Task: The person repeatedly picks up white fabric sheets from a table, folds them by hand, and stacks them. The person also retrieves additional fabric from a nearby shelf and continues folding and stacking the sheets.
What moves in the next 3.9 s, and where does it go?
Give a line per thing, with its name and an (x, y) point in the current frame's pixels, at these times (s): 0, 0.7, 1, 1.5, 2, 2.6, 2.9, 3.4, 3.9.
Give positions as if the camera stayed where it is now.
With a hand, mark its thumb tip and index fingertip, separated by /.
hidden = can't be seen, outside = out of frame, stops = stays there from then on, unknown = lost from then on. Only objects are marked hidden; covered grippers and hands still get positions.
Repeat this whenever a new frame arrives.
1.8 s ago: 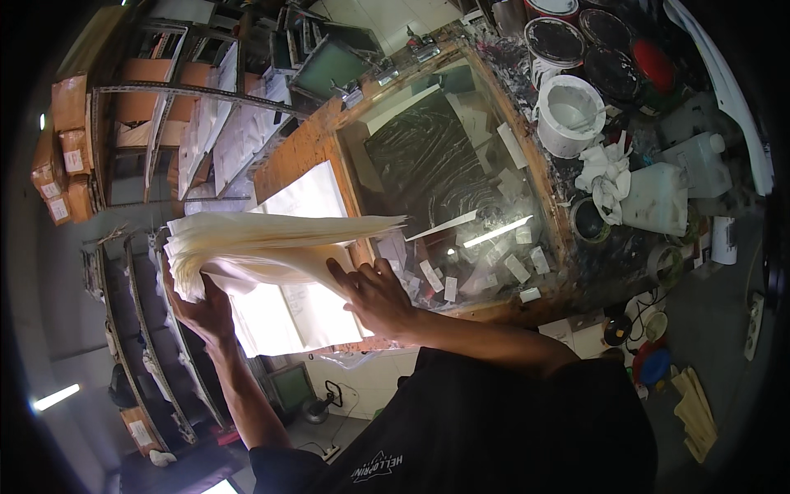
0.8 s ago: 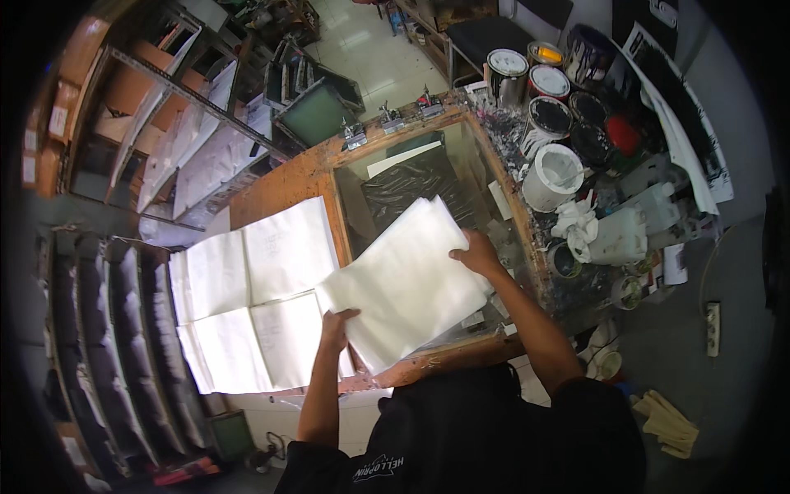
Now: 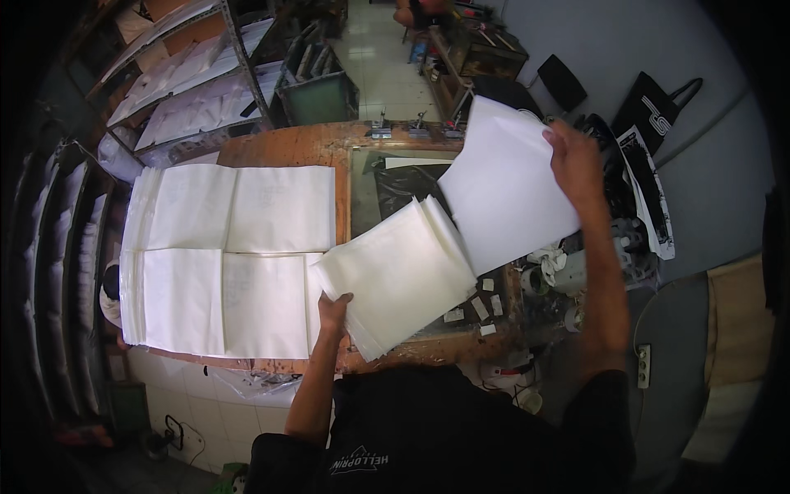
stack of white fabric sheets: (395, 277) (392, 286) (389, 277) (398, 252) (401, 215) (408, 269) stops
white fabric sheet: (506, 188) (398, 269) hidden hidden hidden hidden hidden hidden hidden
left hand: (351, 294)/(341, 281) (320, 282)/(334, 276) (351, 298)/(330, 290) (351, 293)/(333, 273) (345, 256)/(306, 223) (353, 264)/(327, 253) (348, 273)/(335, 265) (332, 269)/(329, 268) (390, 136)/(387, 119)
right hand: (550, 132)/(552, 131) (460, 218)/(457, 221) (437, 258)/(461, 234) (457, 240)/(462, 231) (470, 232)/(476, 221) (465, 255)/(467, 250) stops

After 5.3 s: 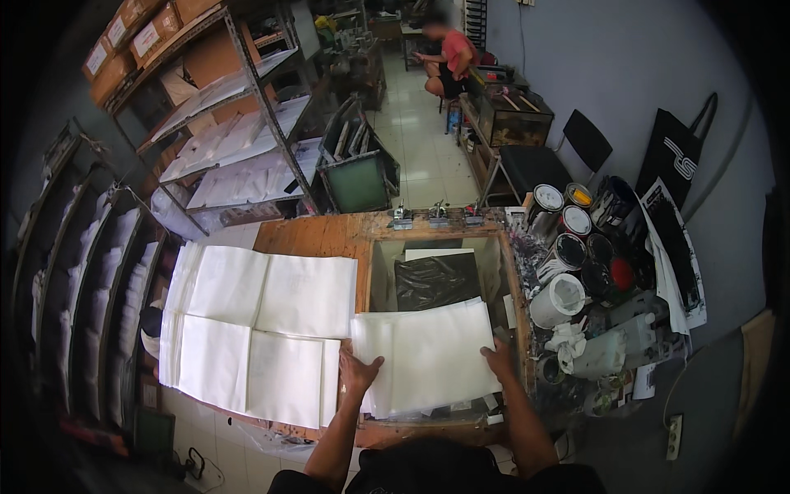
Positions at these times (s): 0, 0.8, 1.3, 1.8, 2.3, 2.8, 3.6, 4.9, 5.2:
stack of white fabric sheets: (426, 357) (421, 352) (428, 337) (423, 362) (420, 362) (424, 361) (415, 359) (417, 350) (409, 350)
left hand: (380, 359)/(350, 347) (369, 348)/(350, 333) (381, 357)/(339, 326) (369, 352)/(352, 333) (373, 364)/(342, 337) (367, 362)/(345, 336) (365, 360)/(344, 335) (376, 354)/(360, 331) (387, 358)/(374, 338)
right hand: (473, 348)/(480, 341) (467, 344)/(481, 335) (488, 338)/(501, 323) (477, 347)/(486, 336) (474, 353)/(488, 337) (481, 346)/(498, 335) (466, 342)/(478, 329) (458, 349)/(471, 330) (432, 348)/(445, 338)

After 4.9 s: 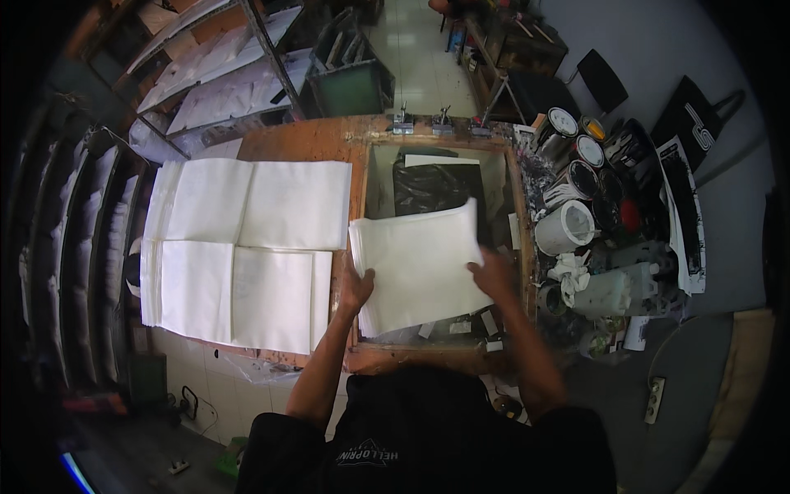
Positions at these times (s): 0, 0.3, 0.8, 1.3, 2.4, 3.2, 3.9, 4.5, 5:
stack of white fabric sheets: (417, 268) (409, 268) (412, 249) (406, 251) (404, 244) (430, 237) (431, 269) stops
white fabric sheet: hidden hidden hidden hidden hidden hidden hidden (326, 243) (472, 151)
left hand: (372, 270)/(356, 245) (386, 275)/(372, 253) (424, 282)/(393, 248) (417, 277)/(383, 244) (357, 245)/(346, 212) (363, 279)/(331, 250) (363, 261)/(352, 257) (277, 229)/(279, 228) (455, 91)/(449, 76)
right hand: (462, 271)/(476, 252) (434, 267)/(448, 257) (398, 289)/(414, 212) (391, 279)/(401, 198) (456, 241)/(459, 238) (488, 268)/(501, 255) (488, 276)/(491, 275) (488, 276)/(491, 274) (477, 273)/(478, 271)

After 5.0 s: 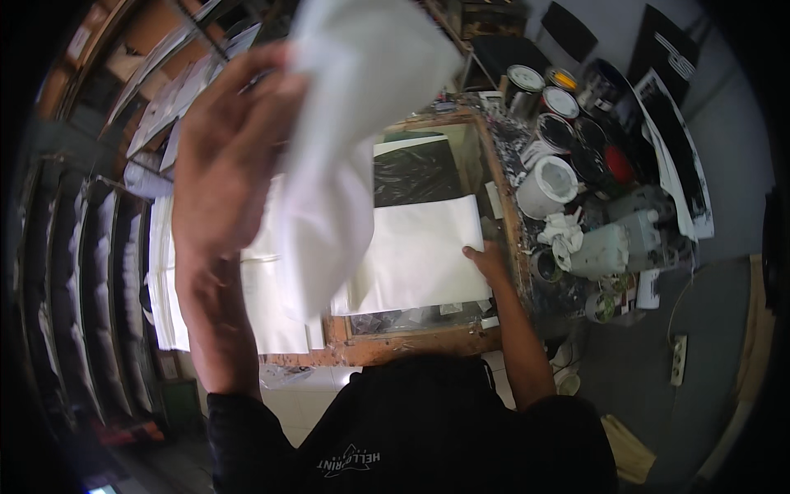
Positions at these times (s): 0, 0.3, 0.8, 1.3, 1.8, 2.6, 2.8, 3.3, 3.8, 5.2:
stack of white fabric sheets: (420, 256) (406, 303) (413, 256) (412, 257) (395, 237) (402, 226) (411, 248) (398, 225) (400, 215) (404, 262)
white fabric sheet: (346, 136) (402, 232) (412, 254) hidden hidden hidden hidden hidden hidden hidden
left hand: (298, 90)/(309, 75) (305, 212)/(307, 207) (340, 256)/(328, 241) (357, 260)/(328, 252) (349, 260)/(318, 247) (348, 261)/(318, 241) (345, 250)/(322, 241) (342, 269)/(293, 249) (335, 263)/(284, 234) (339, 271)/(331, 258)
right hand: (463, 249)/(466, 247) (464, 247)/(464, 243) (482, 242)/(473, 246) (468, 257)/(473, 244) (478, 244)/(479, 229) (472, 232)/(480, 224) (468, 228)/(475, 220) (489, 227)/(493, 216) (475, 226)/(480, 219) (490, 151)/(489, 146)

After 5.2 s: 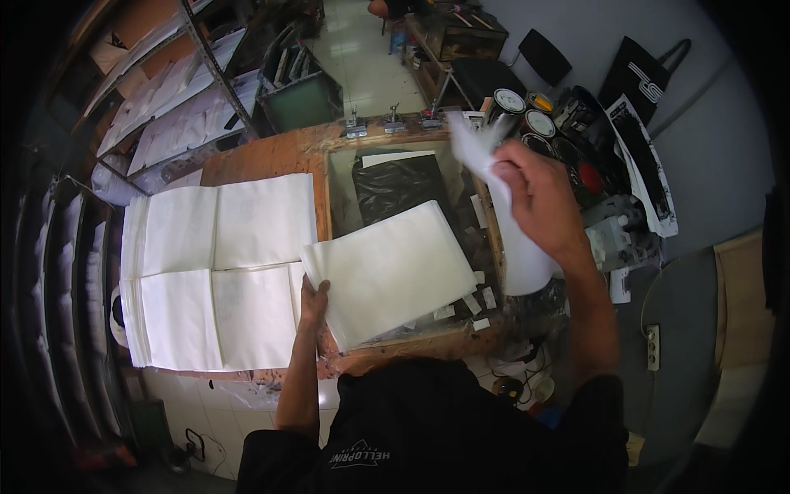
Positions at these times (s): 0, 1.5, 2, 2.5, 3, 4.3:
stack of white fabric sheets: (390, 273) (385, 266) (389, 232) (392, 236) (389, 250) (397, 257)
left hand: (326, 282)/(316, 269) (333, 288)/(306, 261) (330, 263)/(289, 239) (329, 262)/(304, 243) (339, 274)/(302, 248) (349, 271)/(324, 254)
right hand: (506, 161)/(506, 157) (438, 240)/(453, 222) (459, 234)/(463, 216) (458, 238)/(462, 228) (455, 233)/(458, 222) (454, 241)/(460, 237)

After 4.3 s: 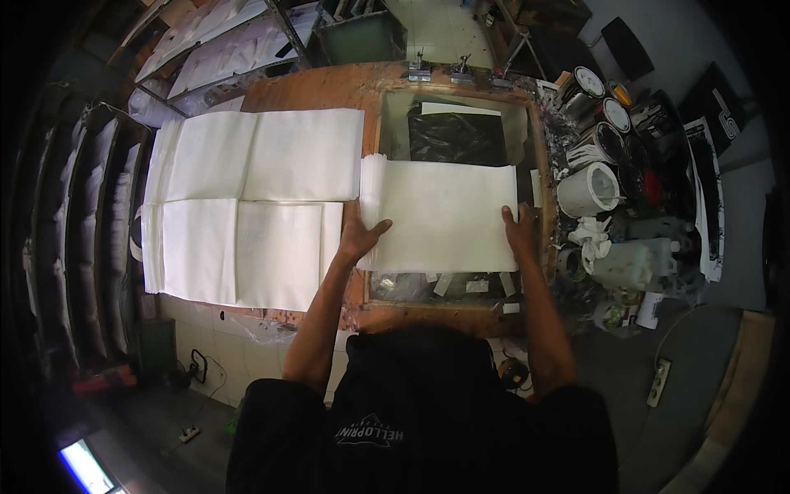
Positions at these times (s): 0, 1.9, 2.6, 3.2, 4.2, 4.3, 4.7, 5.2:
stack of white fabric sheets: (439, 215) (406, 257) (410, 268) (408, 269) (434, 235) (435, 219) (407, 222) (425, 241)
left hand: (386, 221)/(362, 197) (338, 248)/(309, 233) (339, 265)/(290, 238) (331, 274)/(298, 258) (381, 243)/(354, 216) (381, 242)/(350, 214) (368, 244)/(335, 223) (367, 247)/(341, 210)
right hand: (502, 212)/(509, 209) (504, 277)/(531, 260) (513, 271)/(545, 248) (502, 281)/(535, 267) (494, 223)/(503, 214) (503, 221)/(509, 214) (492, 235)/(495, 216) (487, 225)/(500, 213)

